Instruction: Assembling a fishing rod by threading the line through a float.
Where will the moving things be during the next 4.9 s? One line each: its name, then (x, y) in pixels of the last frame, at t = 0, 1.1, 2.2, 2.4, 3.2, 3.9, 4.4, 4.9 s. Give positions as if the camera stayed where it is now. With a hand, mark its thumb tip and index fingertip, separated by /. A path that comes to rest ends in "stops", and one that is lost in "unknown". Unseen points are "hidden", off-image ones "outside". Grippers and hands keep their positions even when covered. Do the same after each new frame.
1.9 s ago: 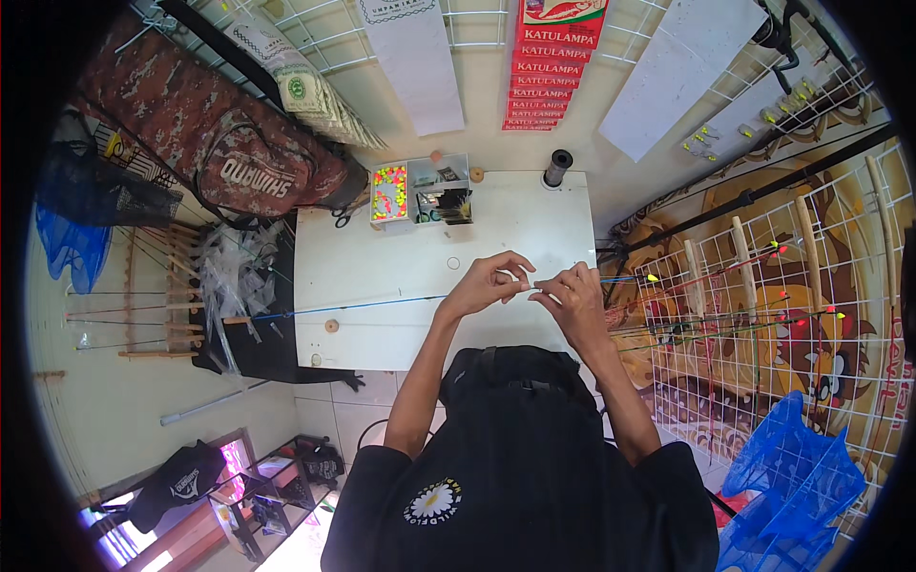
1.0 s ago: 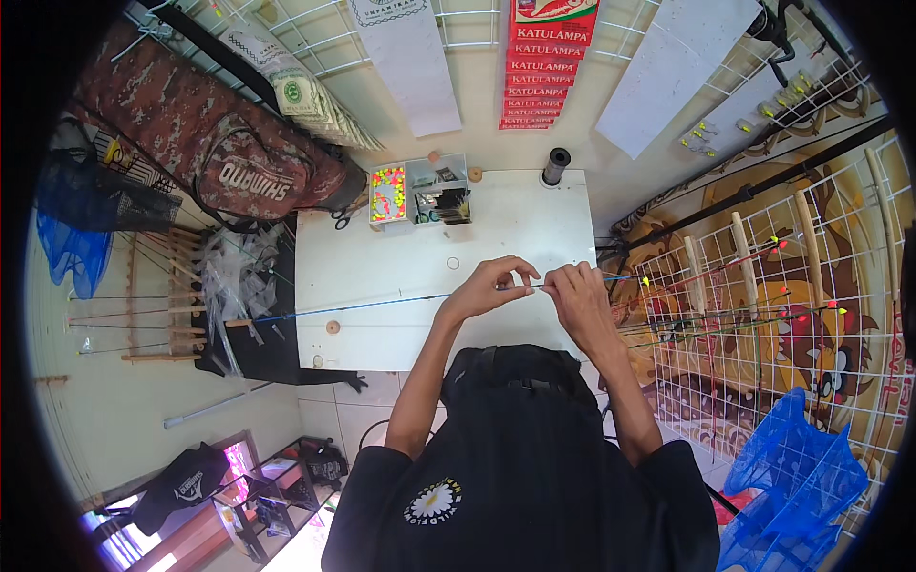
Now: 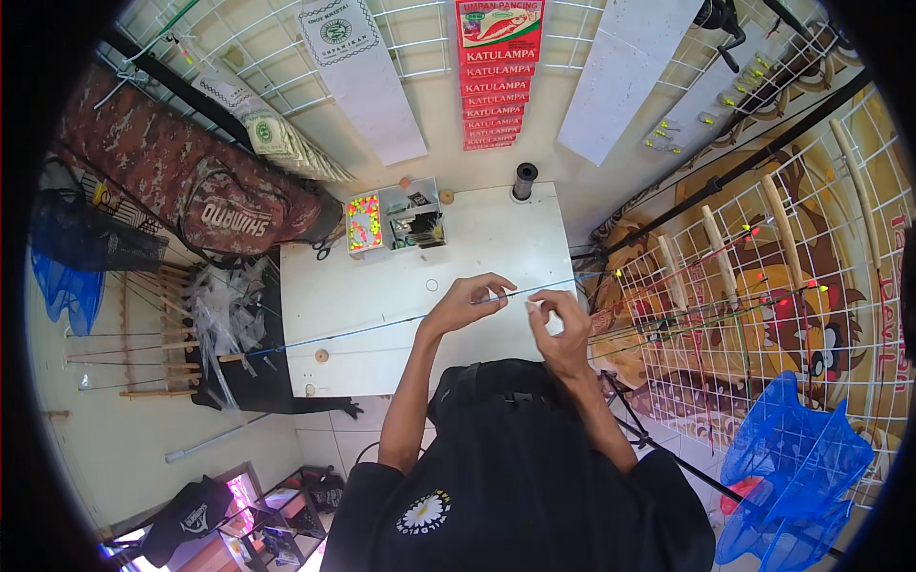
left hand: (505, 304)/(512, 289) (510, 295)/(508, 283) (495, 293)/(483, 296) (498, 298)/(488, 301) (498, 286)/(492, 287) (511, 294)/(499, 294) (514, 303)/(501, 302) (512, 309)/(501, 307)
right hand: (534, 307)/(536, 300) (592, 313)/(594, 313) (577, 349)/(577, 342) (562, 355)/(560, 349) (553, 306)/(558, 296) (535, 303)/(533, 294) (535, 308)/(539, 301) (540, 316)/(545, 311)

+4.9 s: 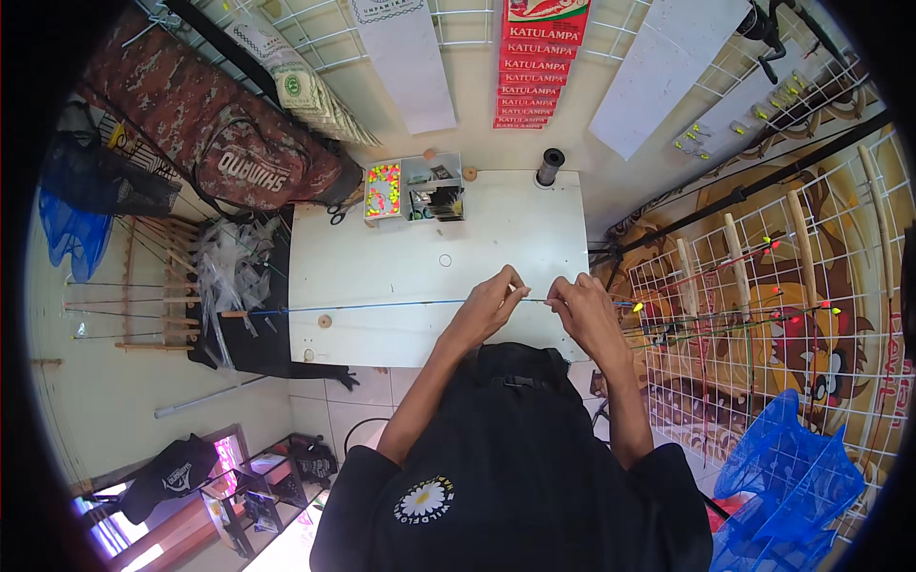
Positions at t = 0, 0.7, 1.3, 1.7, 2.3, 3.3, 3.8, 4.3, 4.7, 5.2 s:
right hand: (554, 302)/(560, 298) (555, 297)/(557, 292) (547, 303)/(551, 296) (551, 306)/(553, 299) (544, 305)/(549, 299) (537, 300)/(541, 297) (536, 312)/(547, 285) (562, 299)/(568, 290) (547, 294)/(550, 288) (544, 300)/(547, 294)

